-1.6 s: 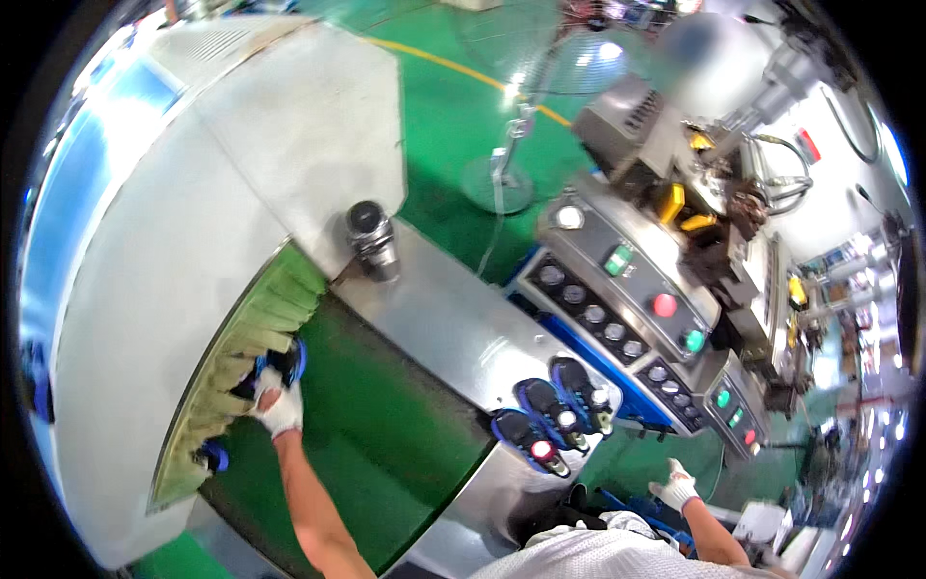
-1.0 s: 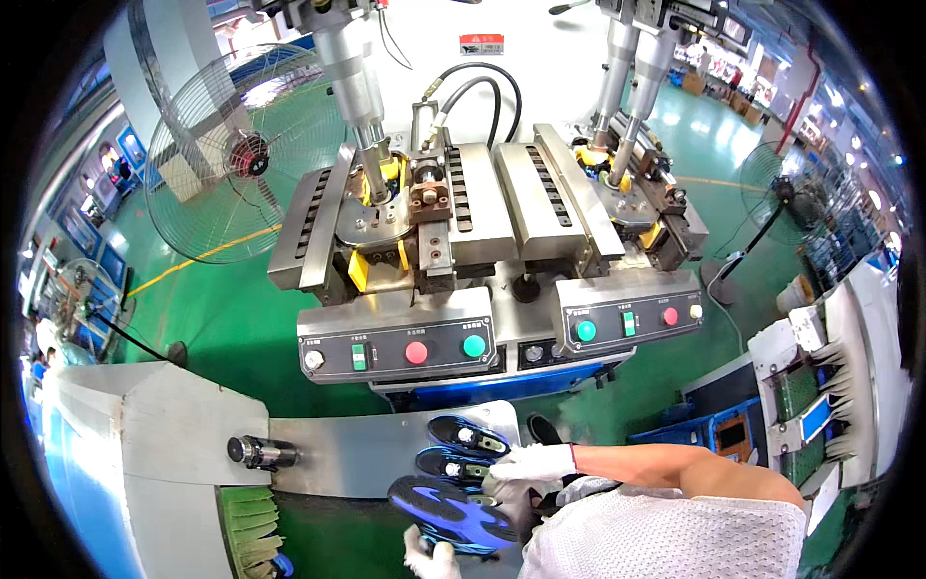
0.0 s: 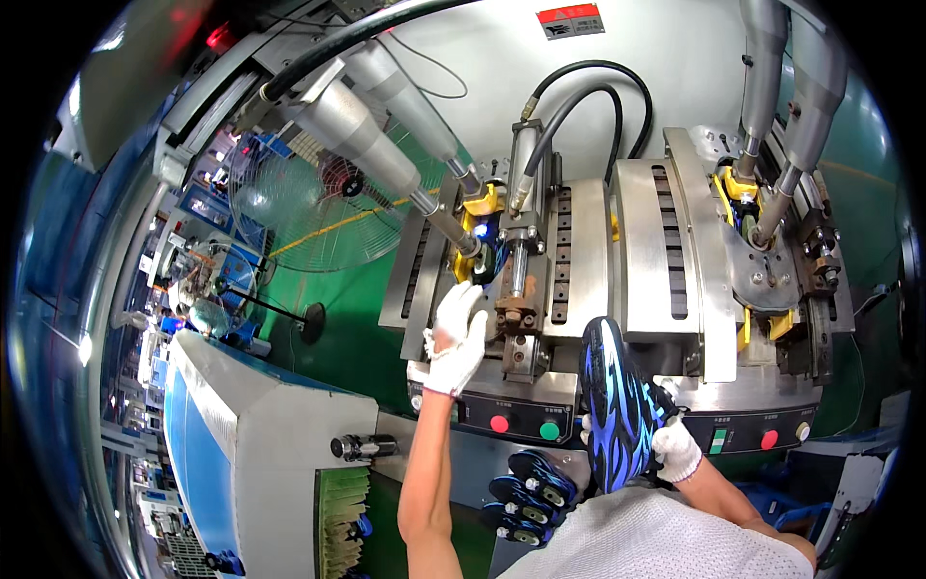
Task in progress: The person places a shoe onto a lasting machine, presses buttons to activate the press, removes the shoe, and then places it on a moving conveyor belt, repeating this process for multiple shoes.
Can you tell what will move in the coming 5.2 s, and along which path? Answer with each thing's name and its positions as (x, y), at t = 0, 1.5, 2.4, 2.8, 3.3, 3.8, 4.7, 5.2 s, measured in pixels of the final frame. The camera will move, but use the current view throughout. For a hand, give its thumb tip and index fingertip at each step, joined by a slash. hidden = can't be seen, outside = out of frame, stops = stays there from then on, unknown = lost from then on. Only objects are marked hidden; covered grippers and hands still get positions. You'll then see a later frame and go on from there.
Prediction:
black and blue sneaker: (618, 405) (533, 235) (482, 273) (482, 273) hidden hidden hidden hidden
black and blue sneaker: (514, 527) (514, 527) (514, 527) (505, 522) (526, 535) outside hidden hidden
black and blue sneaker: (485, 246) (443, 526) (485, 538) (480, 566) (497, 541) outside hidden hidden
left hand: (480, 316)/(476, 291) (463, 534)/(434, 529) (520, 534)/(500, 545) (505, 567)/(500, 569) (515, 555)/(495, 544) (715, 569)/(725, 537) (741, 546)/(744, 532) (451, 548)/(437, 544)
right hand: (654, 442)/(604, 398) (518, 234)/(522, 220) (573, 424)/(548, 385) (526, 532)/(514, 504) (539, 543)/(555, 518) outside (805, 556)/(821, 544) (665, 509)/(673, 486)

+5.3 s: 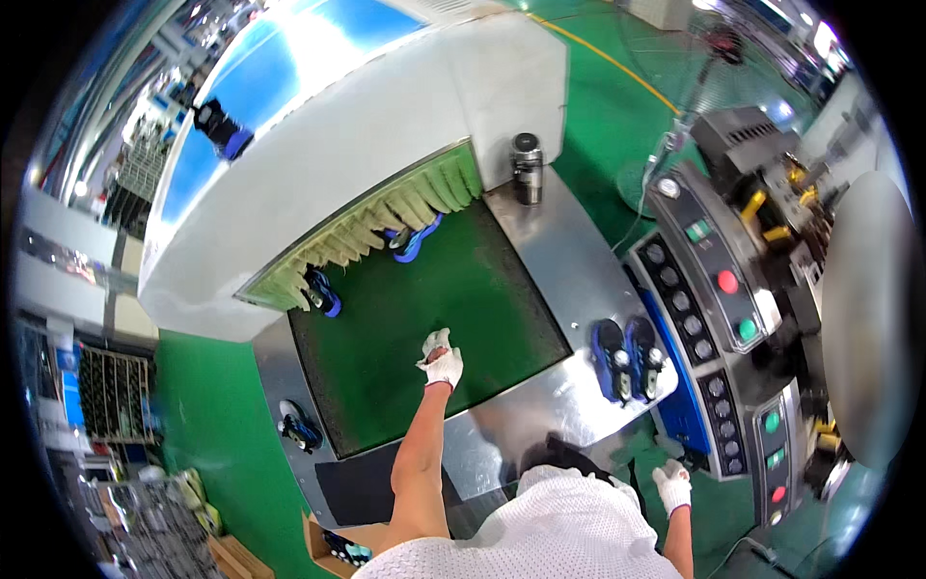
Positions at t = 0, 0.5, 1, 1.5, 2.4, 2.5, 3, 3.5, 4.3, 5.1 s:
black and blue sneaker: (321, 291) (324, 300) (437, 362) (697, 427) (781, 521) (793, 511) (840, 380) (834, 364) hidden (862, 378)
black and blue sneaker: hidden hidden hidden (866, 395) (832, 385) (840, 387) (783, 415) (562, 378) (586, 366) (586, 366)
black and blue sneaker: (414, 237) (414, 237) (414, 237) (414, 237) (414, 237) (414, 237) (414, 237) (414, 237) (414, 239) (601, 379)
left hand: (455, 348)/(445, 328) (319, 293)/(306, 282) (441, 365)/(431, 362) (740, 388)/(758, 363) (826, 374)/(831, 348) (837, 376)/(838, 348) (735, 415)/(747, 381) (560, 376)/(537, 355) (434, 231)/(416, 214) (590, 377)/(587, 349)
right hand: (656, 474)/(670, 464) (680, 495)/(683, 494) (586, 430)/(597, 409) (689, 438)/(694, 420) (757, 536)/(750, 529) (768, 529)/(761, 526) (831, 372)/(829, 383) (828, 376)/(833, 380) (689, 480)/(723, 457) (665, 403)/(643, 396)

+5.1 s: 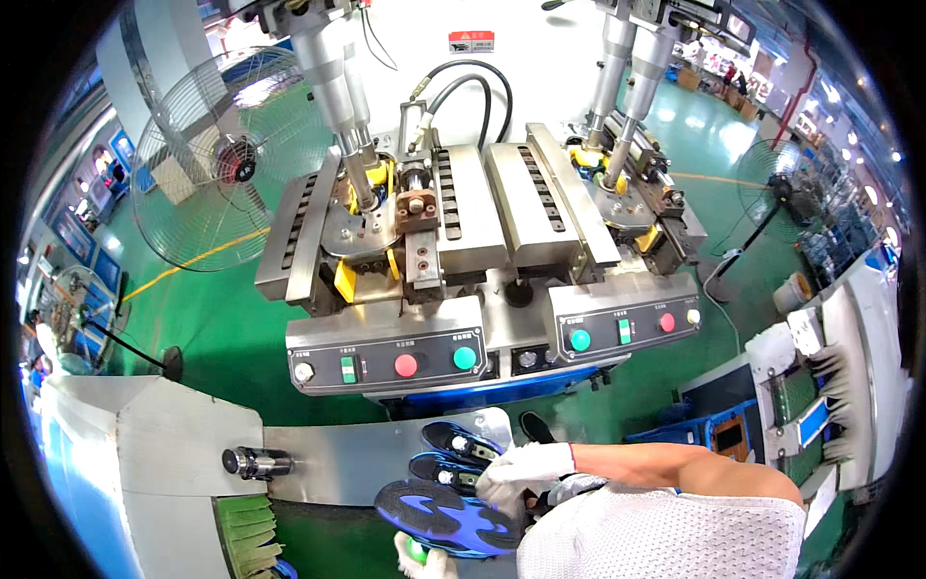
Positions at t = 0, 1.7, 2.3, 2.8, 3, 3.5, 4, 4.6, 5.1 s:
black and blue sneaker: (365, 181) (367, 216) (358, 482) (431, 534) (443, 545) (439, 563) (417, 568) (715, 441) (826, 393)
black and blue sneaker: (439, 509) (439, 509) (439, 509) (439, 509) (439, 509) (439, 509) (441, 518) (739, 450) (811, 462)
black and blue sneaker: (449, 520) (539, 301) (380, 246) (409, 208) (378, 228) (388, 201) (388, 201) hidden hidden
left hand: (440, 533)/(416, 521) (365, 217)/(337, 213) (382, 509)/(350, 515) (474, 526)/(456, 548) (478, 527)/(465, 554) (467, 547)/(462, 559) (439, 567)/(414, 577) (673, 464)/(644, 433) (795, 408)/(798, 386)
right hand: (496, 476)/(486, 479) (565, 316)/(553, 308) (364, 233)/(369, 229) (381, 213)/(384, 214) (356, 245)/(355, 226) (468, 474)/(419, 453) (448, 520)/(456, 508) (735, 467)/(734, 459) (799, 464)/(807, 475)

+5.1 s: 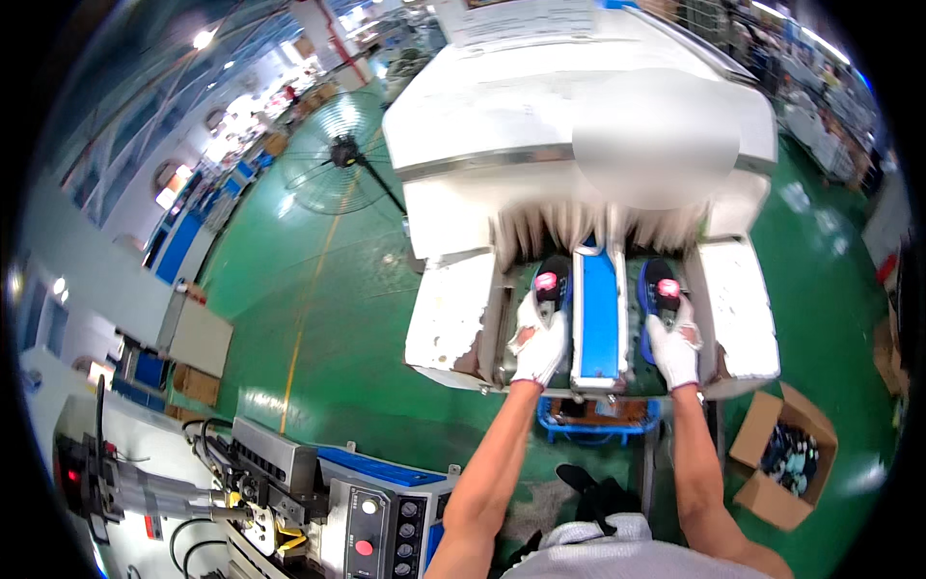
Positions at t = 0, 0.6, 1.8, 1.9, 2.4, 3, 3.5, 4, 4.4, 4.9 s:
black and blue sneaker: (550, 294) (517, 298) (517, 298) (517, 298) (517, 298) hidden hidden hidden hidden hidden
black and blue sneaker: (254, 468) (254, 468) (254, 468) (254, 468) (254, 468) (275, 475) (267, 508) outside outside outside
black and blue sneaker: (661, 301) (633, 285) (633, 285) (633, 285) (633, 285) hidden hidden hidden hidden hidden
black and blue sneaker: hidden hidden outside outside outside (304, 504) (281, 491) (280, 475) (232, 481) (232, 481)
left hand: (560, 314)/(535, 289) (488, 533)/(487, 528) outside outside outside (284, 472)/(271, 480) (274, 524)/(266, 526) outside outside outside
right hand: (652, 320)/(679, 293) (502, 460)/(500, 446) outside/(476, 563) outside outside (363, 517)/(357, 495) (325, 495)/(333, 479) (284, 465)/(288, 452) (311, 545)/(282, 529) (417, 539)/(372, 540)

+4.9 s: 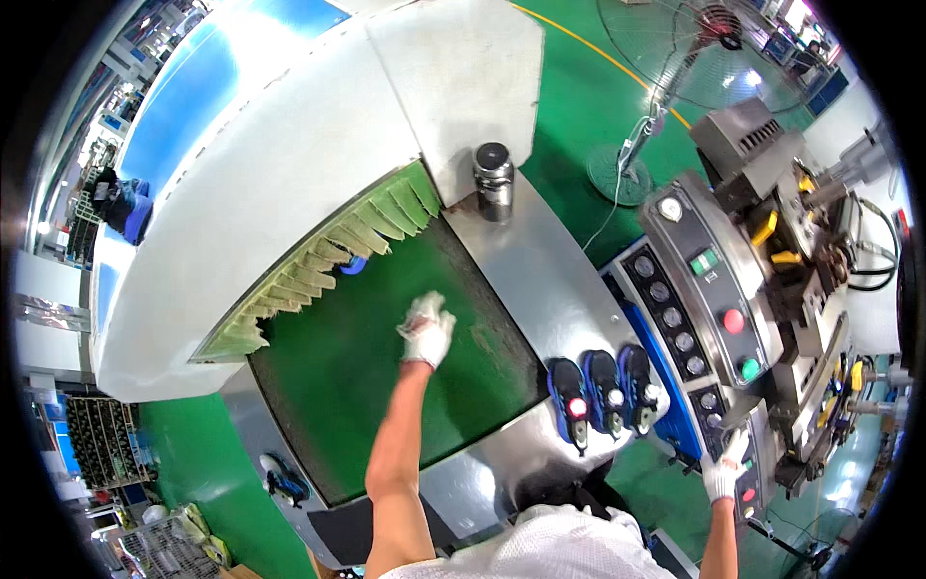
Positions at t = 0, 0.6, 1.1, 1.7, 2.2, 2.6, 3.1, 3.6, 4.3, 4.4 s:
black and blue sneaker: hidden hidden (819, 216) (819, 216) (819, 216) (764, 198) (802, 222) (542, 392) (526, 395) (523, 402)
black and blue sneaker: (352, 263) (395, 271) (591, 460) (801, 418) (824, 392) (784, 417) (817, 342) (745, 213) (754, 230) (755, 228)
left hand: (448, 320)/(438, 300) (400, 290)/(381, 264) (552, 457)/(541, 431) (756, 338)/(768, 301) (782, 231)/(785, 218) (748, 212)/(747, 180) (777, 223)/(766, 182) (514, 413)/(491, 398) (528, 443)/(501, 434) (528, 445)/(500, 438)
right hand: (704, 459)/(740, 430) (652, 490)/(676, 472) (622, 448)/(610, 436) (783, 445)/(778, 400) (810, 426)/(797, 390) (774, 445)/(775, 423) (811, 361)/(804, 355) (748, 216)/(750, 216) (765, 190)/(764, 189) (767, 191)/(767, 192)

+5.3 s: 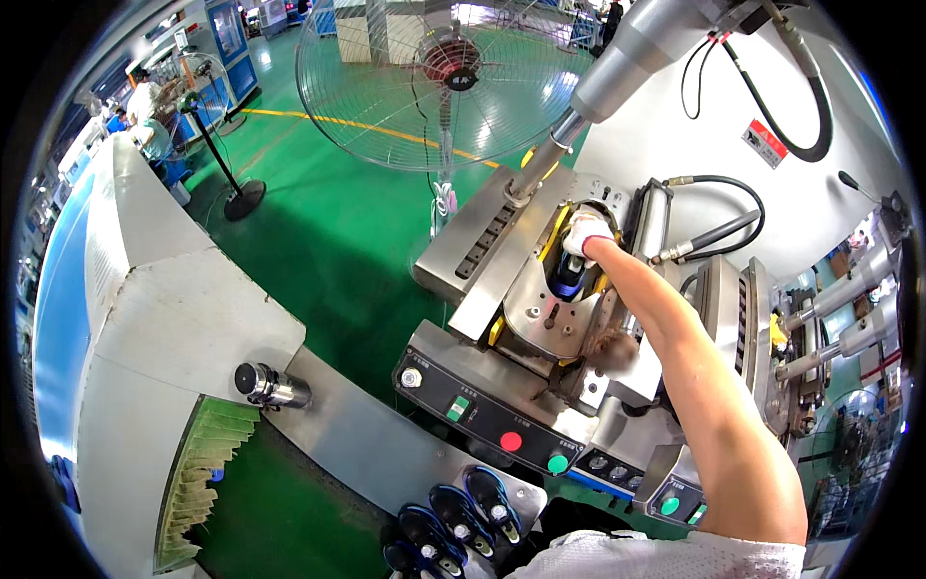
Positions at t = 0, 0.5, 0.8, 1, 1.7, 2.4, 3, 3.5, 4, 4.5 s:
black and blue sneaker: (430, 538) (430, 538) (430, 538) (430, 538) (423, 548) outside hidden hidden hidden hidden
black and blue sneaker: (401, 557) (408, 562) (404, 565) (412, 566) (381, 571) outside outside outside hidden hidden
black and blue sneaker: hidden hidden (195, 526) (195, 526) (195, 526) (195, 526) (195, 526) (195, 526) (195, 526) (204, 509)
left hand: (425, 572)/(400, 571) (419, 568)/(395, 565) (426, 561)/(393, 560) (445, 564)/(409, 564) (400, 576)/(365, 563) outside outside (491, 564)/(482, 549) (330, 547)/(316, 537) (201, 508)/(198, 508)
right hand: (579, 241)/(586, 241) (559, 267)/(569, 240) (552, 480)/(546, 434) (553, 468)/(551, 429) (441, 561)/(456, 546) outside unknown

